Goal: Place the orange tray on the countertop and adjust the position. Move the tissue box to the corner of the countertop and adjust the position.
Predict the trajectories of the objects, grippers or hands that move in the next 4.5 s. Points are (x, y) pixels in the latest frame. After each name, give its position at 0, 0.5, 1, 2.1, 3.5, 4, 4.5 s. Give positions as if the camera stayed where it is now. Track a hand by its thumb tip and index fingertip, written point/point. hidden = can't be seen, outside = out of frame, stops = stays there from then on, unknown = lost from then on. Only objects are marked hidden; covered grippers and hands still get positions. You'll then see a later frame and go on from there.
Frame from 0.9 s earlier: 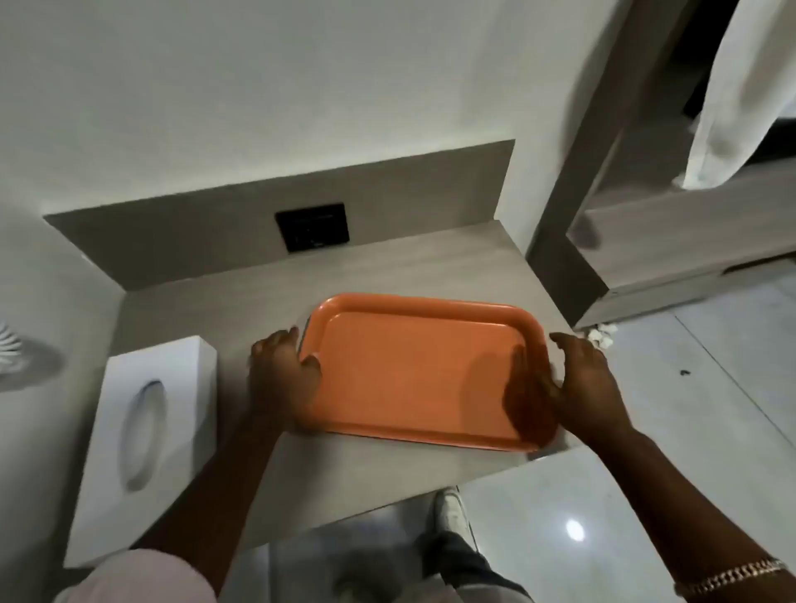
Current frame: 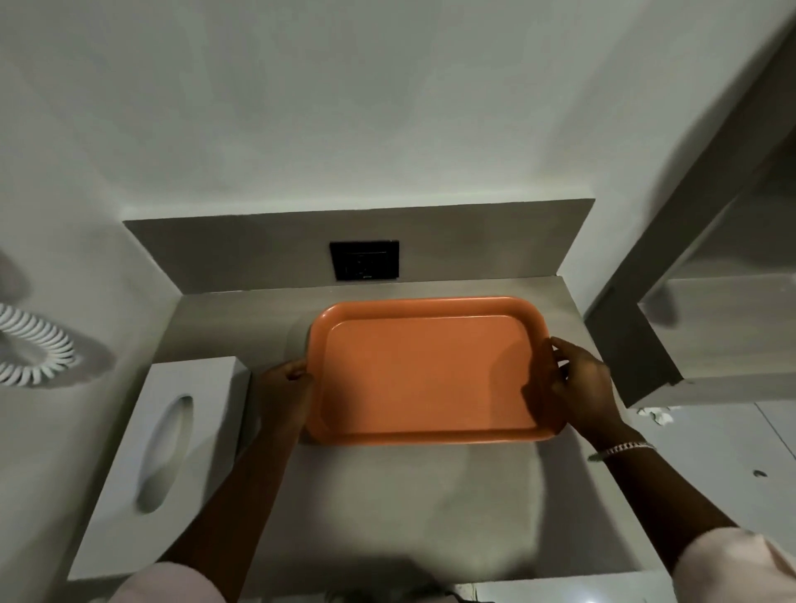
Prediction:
orange plastic tray: (430, 370) (425, 374) (429, 371) (423, 332) (425, 326) stops
white tissue box: (167, 456) (167, 456) (167, 456) (167, 456) (167, 398) (156, 399) (160, 388)
left hand: (308, 382)/(324, 370) (308, 379)/(312, 369) (415, 477)/(393, 417) (370, 422)/(339, 369) (216, 395)/(130, 374) (200, 425)/(151, 401) (214, 476)/(168, 428)
right hand: (550, 372)/(544, 346) (533, 361)/(547, 342) (447, 472)/(461, 415) (400, 432)/(414, 371) (259, 528)/(255, 459) (254, 513)/(244, 444) (227, 446)/(179, 394)

